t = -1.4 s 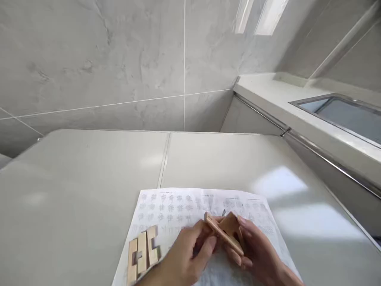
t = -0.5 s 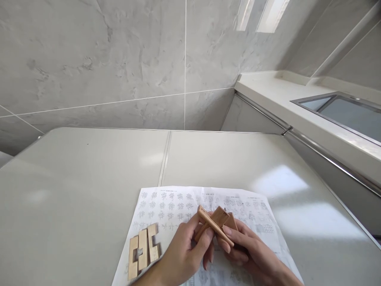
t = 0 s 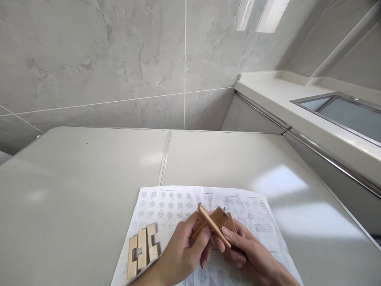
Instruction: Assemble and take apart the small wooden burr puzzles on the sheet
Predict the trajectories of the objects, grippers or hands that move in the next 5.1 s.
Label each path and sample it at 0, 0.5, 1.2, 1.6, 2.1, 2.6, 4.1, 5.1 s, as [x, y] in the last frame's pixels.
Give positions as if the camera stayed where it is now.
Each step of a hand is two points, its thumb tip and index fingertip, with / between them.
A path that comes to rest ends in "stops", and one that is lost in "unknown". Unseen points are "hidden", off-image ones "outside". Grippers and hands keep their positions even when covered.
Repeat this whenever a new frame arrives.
brown wooden cross puzzle: [214, 225] [206, 211] [207, 208] [205, 208] [202, 206] [204, 207] [209, 216] [215, 227]
flat brown slotted puzzle piece: [230, 226] [235, 222] [238, 210] [242, 227] [227, 217] [244, 207] [222, 225] [208, 227]
left hand: [214, 227]/[219, 233] [206, 215]/[214, 217] [206, 214]/[214, 217] [206, 214]/[213, 218] [204, 212]/[211, 219] [203, 213]/[211, 220] [206, 218]/[220, 226] [224, 253]/[220, 268]
right hand: [220, 228]/[221, 246] [234, 199]/[220, 216] [237, 200]/[236, 214] [241, 204]/[237, 220] [236, 209]/[234, 217] [244, 203]/[236, 213] [229, 222]/[218, 218] [222, 224]/[219, 237]

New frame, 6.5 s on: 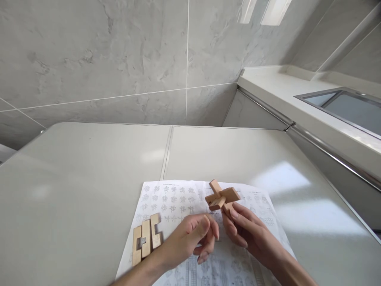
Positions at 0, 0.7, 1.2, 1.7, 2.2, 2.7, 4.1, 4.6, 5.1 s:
brown wooden cross puzzle: [221, 198] [252, 183] stops
pale notched wooden block marked 1: [137, 245] [137, 245] [137, 245] [138, 244] [138, 243] [144, 230] [191, 208] [192, 205] [203, 226]
pale notched wooden block marked 2: [146, 238] [146, 238] [146, 238] [145, 239] [145, 239] [150, 227] [197, 214] [197, 214] hidden
pale C-shaped wooden block: [155, 230] [155, 230] [155, 230] [156, 232] [156, 233] [162, 224] [205, 218] [217, 201] [212, 213]
left hand: [208, 214]/[216, 242] [221, 231]/[216, 241] [223, 235]/[216, 242] [195, 244]/[197, 231] [158, 246]/[166, 222] [164, 233]/[171, 217] [200, 228]/[192, 195] [198, 221]/[192, 192] [207, 244]/[200, 204]
right hand: [228, 209]/[229, 223] [254, 189]/[254, 191] [246, 193]/[249, 200] [230, 206]/[235, 219] [226, 212]/[231, 223] [226, 211]/[232, 221] [202, 234]/[207, 226] [218, 213]/[216, 214] [221, 217]/[210, 211]

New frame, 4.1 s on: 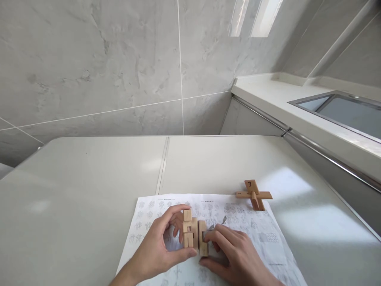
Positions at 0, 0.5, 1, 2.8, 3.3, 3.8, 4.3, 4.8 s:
pale notched wooden block marked 1: [188, 229] [188, 224] [201, 249] [198, 256] [198, 257] [199, 258] [193, 236] [185, 225]
pale C-shaped wooden block: [203, 238] [214, 220] [209, 235] [201, 243] [201, 243] [201, 244] [192, 226] [185, 217]
left hand: [198, 251]/[190, 212] [197, 242]/[190, 208] [207, 269]/[199, 220] [197, 243]/[202, 235] [200, 241]/[207, 239] [201, 245]/[207, 239] [206, 260]/[197, 217] [194, 239]/[190, 209]
right hand: [201, 256]/[206, 246] [217, 232]/[216, 233] [220, 237]/[209, 229] [212, 250]/[205, 242] [213, 248]/[205, 242] [215, 249]/[207, 242] [213, 244]/[209, 230] [209, 254]/[195, 244]

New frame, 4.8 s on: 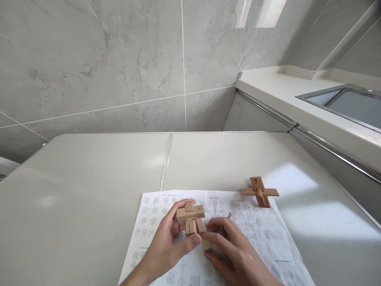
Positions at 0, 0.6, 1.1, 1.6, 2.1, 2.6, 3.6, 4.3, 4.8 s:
pale notched wooden block marked 1: [190, 221] [192, 222] [192, 223] [200, 231] [200, 230] [202, 234] [209, 247] [210, 249] [209, 252]
pale notched wooden block marked 2: [204, 234] [211, 236] [220, 232] [231, 235] [220, 233] [217, 236] [216, 244] [214, 246] [215, 253]
pale C-shaped wooden block: [190, 213] [192, 215] [192, 215] [199, 221] [197, 220] [199, 225] [205, 236] [204, 238] [205, 241]
left hand: [200, 234]/[195, 204] [203, 238]/[194, 205] [205, 238]/[195, 206] [215, 255]/[204, 214] [214, 251]/[202, 211] [215, 254]/[206, 215] [212, 262]/[214, 226] [211, 266]/[214, 227] outside/[217, 231]
right hand: [213, 249]/[200, 239] [215, 240]/[209, 237] [219, 236]/[214, 227] [232, 236]/[220, 231] [227, 237]/[219, 220] [225, 238]/[217, 232] [225, 248]/[214, 243] [224, 254]/[214, 242] [222, 248]/[214, 241]

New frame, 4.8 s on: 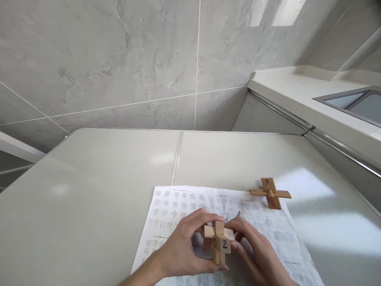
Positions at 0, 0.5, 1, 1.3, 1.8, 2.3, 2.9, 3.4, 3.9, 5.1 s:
pale notched wooden block marked 1: [218, 244] [220, 249] [220, 254] [228, 224] [246, 197] stops
pale notched wooden block marked 2: [224, 245] [226, 248] [227, 254] [233, 222] [249, 201] [250, 200] [250, 200] [250, 200] [250, 200] hidden
pale C-shaped wooden block: [214, 233] [213, 239] [211, 247] [223, 219] [243, 193] [245, 191] [245, 191] [245, 191] [245, 191] hidden
left hand: [230, 278]/[227, 224] outside/[229, 229] outside/[234, 235] [224, 246]/[220, 208] [214, 225]/[217, 219] [212, 223]/[216, 221] [213, 223]/[216, 224] [215, 229]/[216, 229] [216, 232]/[216, 232] [215, 233]/[216, 234]
right hand: [231, 241]/[223, 234] [229, 241]/[219, 250] [233, 249]/[223, 258] [238, 223]/[236, 251] [252, 200]/[246, 210] [239, 212]/[239, 223] [232, 221]/[234, 228] [233, 229]/[233, 232] [234, 236]/[232, 236] [264, 207]/[263, 230]

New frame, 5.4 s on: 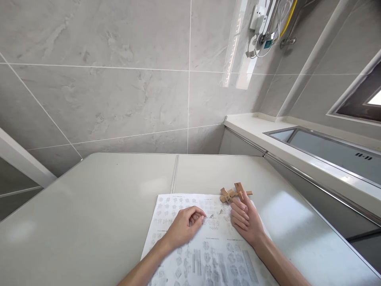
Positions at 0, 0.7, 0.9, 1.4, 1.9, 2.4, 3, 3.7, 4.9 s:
brown wooden cross puzzle: [241, 192] [246, 192] [227, 200] [201, 212] [198, 210] [200, 213] [201, 208] [201, 208] [203, 203]
left hand: [205, 217]/[207, 221] [204, 219]/[207, 221] [204, 217]/[205, 215] [203, 236]/[201, 200] [204, 231]/[197, 198] [209, 239]/[199, 199] [205, 230]/[200, 207] [202, 225]/[201, 207] [198, 209]/[202, 207]
right hand: [242, 191]/[245, 211] [235, 194]/[231, 207] [217, 207]/[222, 223] [197, 224]/[198, 235] [207, 211]/[207, 221] [207, 207]/[212, 219] [206, 209]/[208, 220] [207, 210]/[209, 223] [209, 207]/[209, 218]

